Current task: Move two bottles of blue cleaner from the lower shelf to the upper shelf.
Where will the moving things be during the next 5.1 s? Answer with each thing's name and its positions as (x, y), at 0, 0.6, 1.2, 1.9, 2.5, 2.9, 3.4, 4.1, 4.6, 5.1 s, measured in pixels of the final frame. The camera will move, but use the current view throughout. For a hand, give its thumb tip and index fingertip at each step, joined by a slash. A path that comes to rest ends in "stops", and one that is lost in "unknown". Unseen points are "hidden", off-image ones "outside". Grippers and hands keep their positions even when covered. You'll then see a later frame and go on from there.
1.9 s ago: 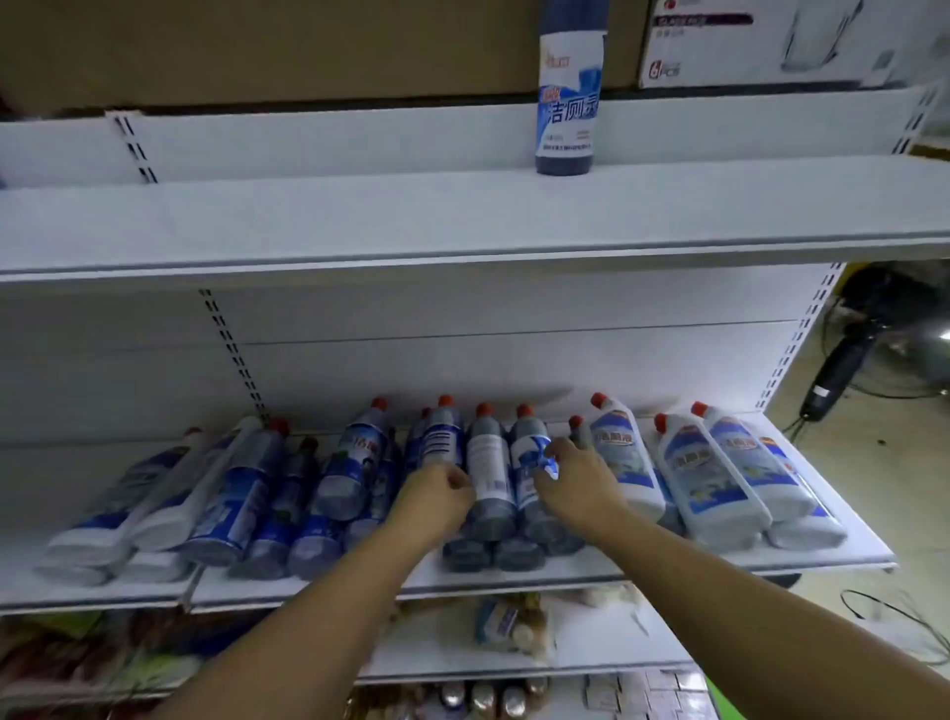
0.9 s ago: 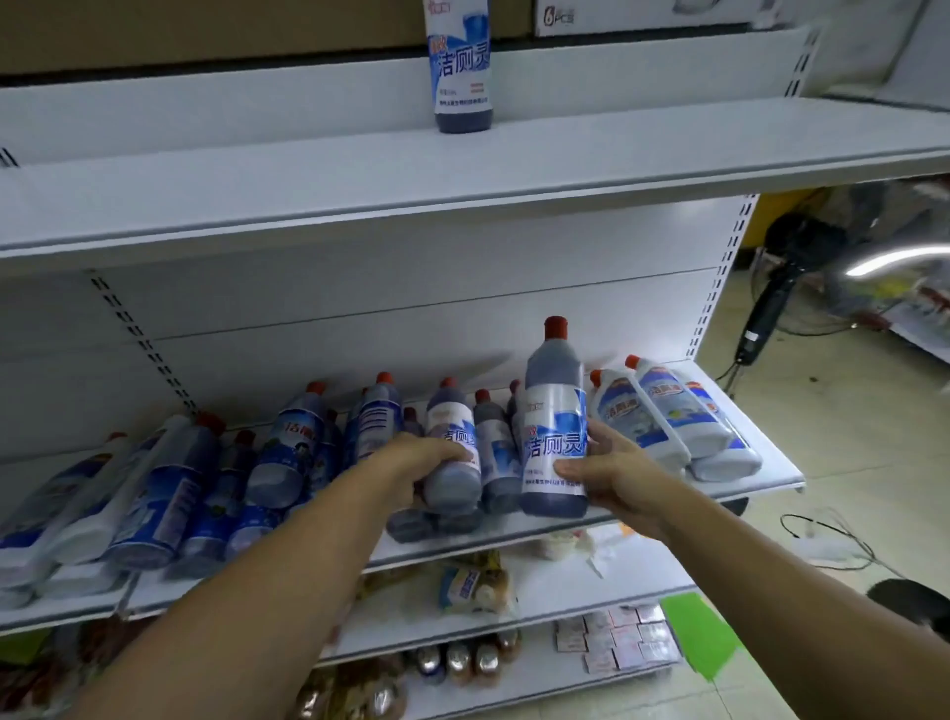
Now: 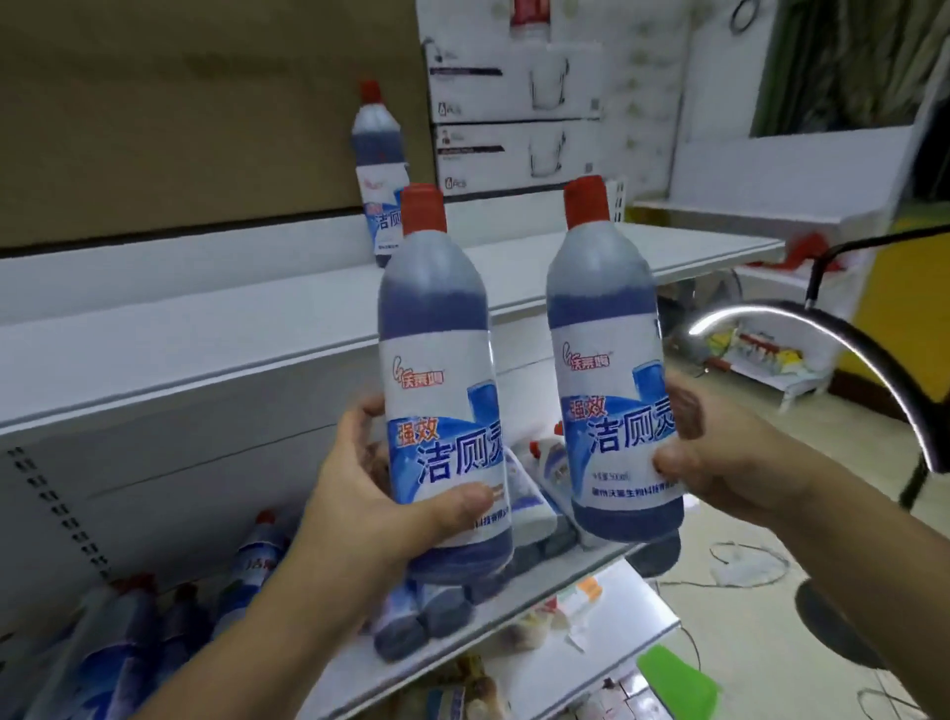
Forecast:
dark blue cleaner bottle with white label: (442, 393) (282, 125) (333, 190) (327, 188) (338, 204) stops
dark blue cleaner bottle with white label: (612, 368) (474, 108) (434, 182) (432, 179) (425, 200) stops
purple-blue cleaner bottle with cartoon label: (252, 572) (252, 572) (252, 572) (252, 572) (252, 572) (252, 572) (256, 570) (208, 604) outside hidden
purple-blue cleaner bottle with cartoon label: (347, 538) (347, 538) (347, 538) (347, 538) (347, 538) (347, 538) (345, 539) (339, 537) outside outside
left hand: (498, 526)/(427, 408) (356, 200)/(295, 146) (373, 246)/(345, 211) (362, 263)/(330, 239) (233, 445)/(249, 453) (212, 636)/(216, 628) (276, 578)/(230, 592) (245, 619)/(221, 607) outside unknown
right hand: (672, 485)/(582, 389) (480, 177)/(464, 134) (435, 225)/(432, 192) (437, 232)/(432, 207) (478, 237)/(475, 258) (387, 518)/(404, 530) (304, 573)/(364, 525) (331, 531)/(318, 562) outside unknown

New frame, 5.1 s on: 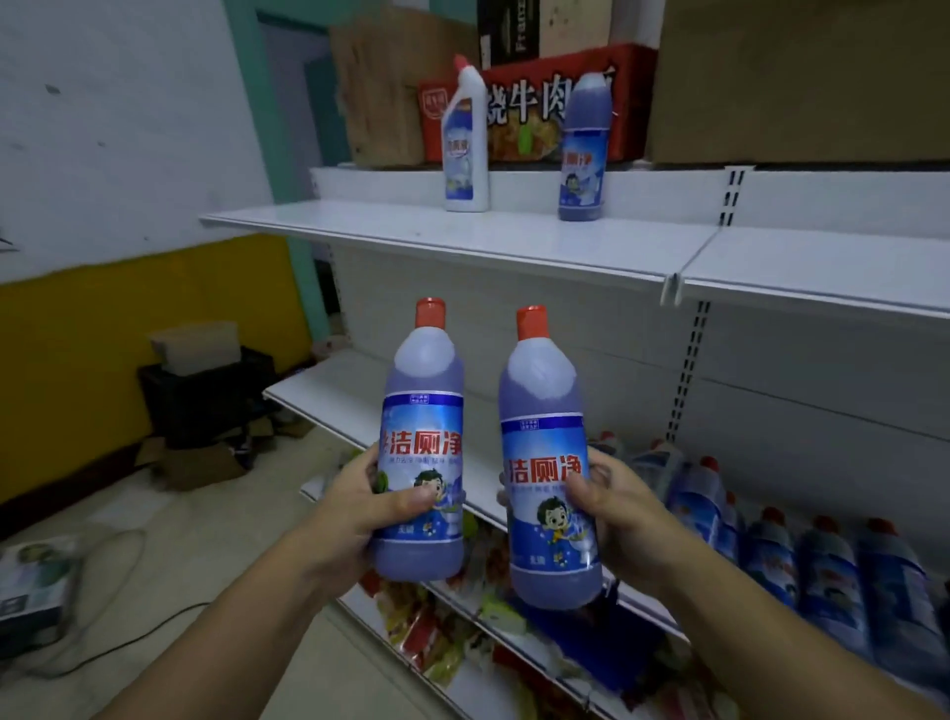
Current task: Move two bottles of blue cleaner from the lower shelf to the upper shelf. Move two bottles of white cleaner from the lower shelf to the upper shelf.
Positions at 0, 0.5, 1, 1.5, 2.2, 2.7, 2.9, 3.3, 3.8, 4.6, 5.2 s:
purple-blue cleaner bottle with cartoon label: (422, 445) (312, 241) (429, 78) (517, 124) (560, 142) (576, 139) (574, 140) (546, 176) stops
purple-blue cleaner bottle with cartoon label: (546, 463) (440, 282) (599, 69) (668, 86) (653, 138) (680, 143) (681, 142) (675, 164) stops
white angled-neck cleaner bottle: (578, 472) (578, 472) (578, 472) (578, 472) (578, 472) (578, 472) (578, 472) (578, 472) (578, 472) (574, 466) (542, 435)
white angled-neck cleaner bottle: (637, 487) (637, 487) (637, 487) (637, 487) (637, 487) (637, 487) (637, 487) (637, 487) (637, 487) (636, 485) (611, 455)
left hand: (444, 521)/(443, 458) (309, 320)/(374, 277) (471, 148)/(479, 97) (537, 168)/(534, 133) (571, 198)/(569, 163) (586, 201)/(580, 164) (587, 198)/(584, 161) (542, 132)/(548, 124) (518, 417)/(528, 418) (581, 481)/(572, 470) (537, 453)/(542, 447)
right hand: (559, 494)/(518, 462) (429, 281)/(414, 279) (576, 60)/(595, 89) (638, 84)/(661, 89) (632, 152)/(659, 129) (652, 189)/(675, 140) (654, 187)/(674, 140) (685, 141)/(728, 107) (593, 374)/(595, 397) (631, 488)/(632, 530) (589, 472)/(595, 475)

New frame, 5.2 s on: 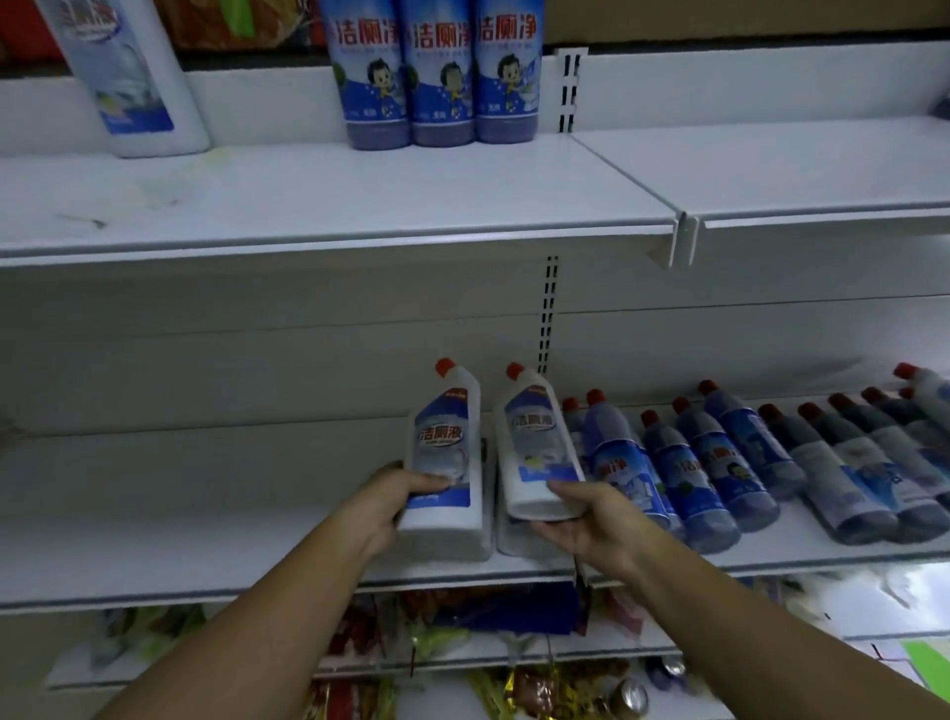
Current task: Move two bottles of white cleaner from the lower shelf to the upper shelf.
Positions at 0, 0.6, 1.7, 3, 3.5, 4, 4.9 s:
white angled-neck cleaner bottle: (444, 457) (225, 614) outside (57, 36) (66, 34) hidden hidden
white angled-neck cleaner bottle: (537, 445) (376, 541) outside (238, 12) (230, 8) (221, 15) (221, 15)
left hand: (454, 488)/(452, 474) (257, 705)/(250, 612) outside (48, 103)/outside (7, 69)/outside (325, 457)/(351, 462) outside/(909, 684)
right hand: (537, 487)/(532, 478) (364, 630)/(355, 563) outside (207, 77)/(230, 16) (204, 63)/(241, 44) (503, 388)/(489, 401) outside

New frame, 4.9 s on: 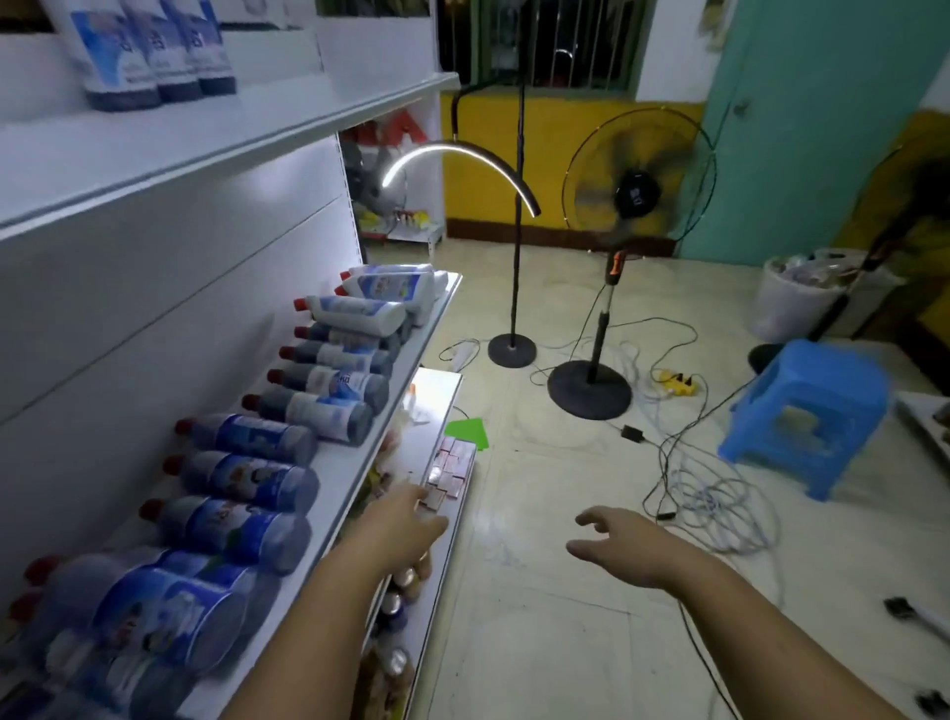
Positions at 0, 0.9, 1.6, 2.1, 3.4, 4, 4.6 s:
white angled-neck cleaner bottle: (383, 292) (383, 292) (395, 292) (387, 270) hidden hidden hidden
left hand: (448, 517)/(434, 491) (408, 325)/(395, 325) (380, 293)/(355, 315) (380, 302)/(350, 314) unknown
right hand: (564, 538)/(573, 512) (482, 328)/(479, 328) (408, 273)/(416, 284) (424, 259)/(401, 279) unknown

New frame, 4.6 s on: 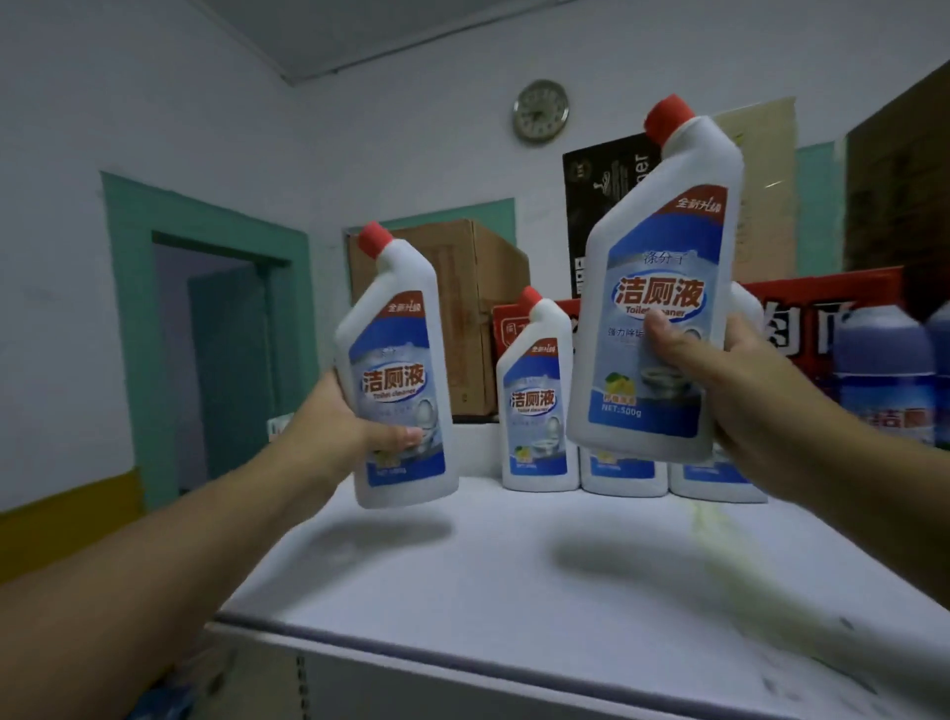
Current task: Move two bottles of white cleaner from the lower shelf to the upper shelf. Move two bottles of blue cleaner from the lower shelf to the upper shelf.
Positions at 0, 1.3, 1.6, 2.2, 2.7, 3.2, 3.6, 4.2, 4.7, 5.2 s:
white angled-neck cleaner bottle: (396, 374) (428, 372) hidden hidden hidden hidden hidden hidden hidden hidden
white angled-neck cleaner bottle: (658, 290) (475, 400) (470, 402) (459, 395) stops
left hand: (435, 440)/(410, 371) (427, 503)/(458, 430) (454, 488)/(463, 425) (433, 583)/(334, 623) outside unknown
right hand: (651, 323)/(642, 293) (450, 467)/(475, 445) (457, 467)/(501, 473) (523, 475)/(551, 479) unknown

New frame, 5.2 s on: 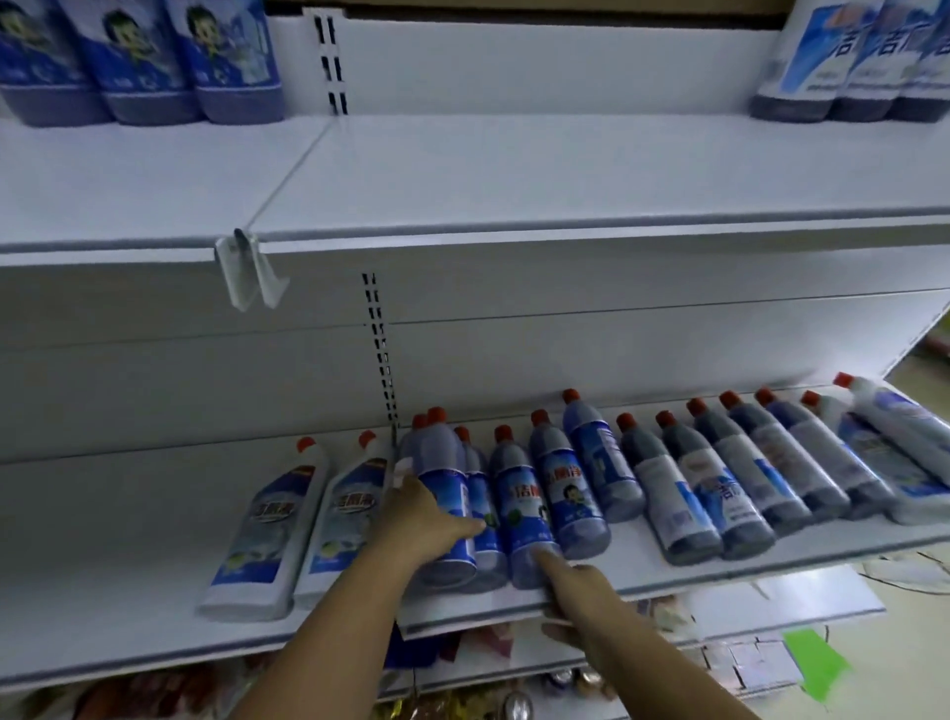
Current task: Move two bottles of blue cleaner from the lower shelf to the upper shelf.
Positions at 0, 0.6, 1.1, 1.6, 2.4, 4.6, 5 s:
purple-blue cleaner bottle with cartoon label: (442, 494) (445, 490) (501, 521) outside hidden outside hidden
purple-blue cleaner bottle with cartoon label: (522, 505) (526, 514) (607, 521) (663, 661) hidden outside outside
left hand: (492, 524)/(432, 495) (491, 513)/(421, 480) (552, 561)/(510, 520) outside unknown
right hand: (532, 543)/(537, 574) (508, 533)/(513, 537) (657, 584)/(589, 557) outside/(612, 693) unknown

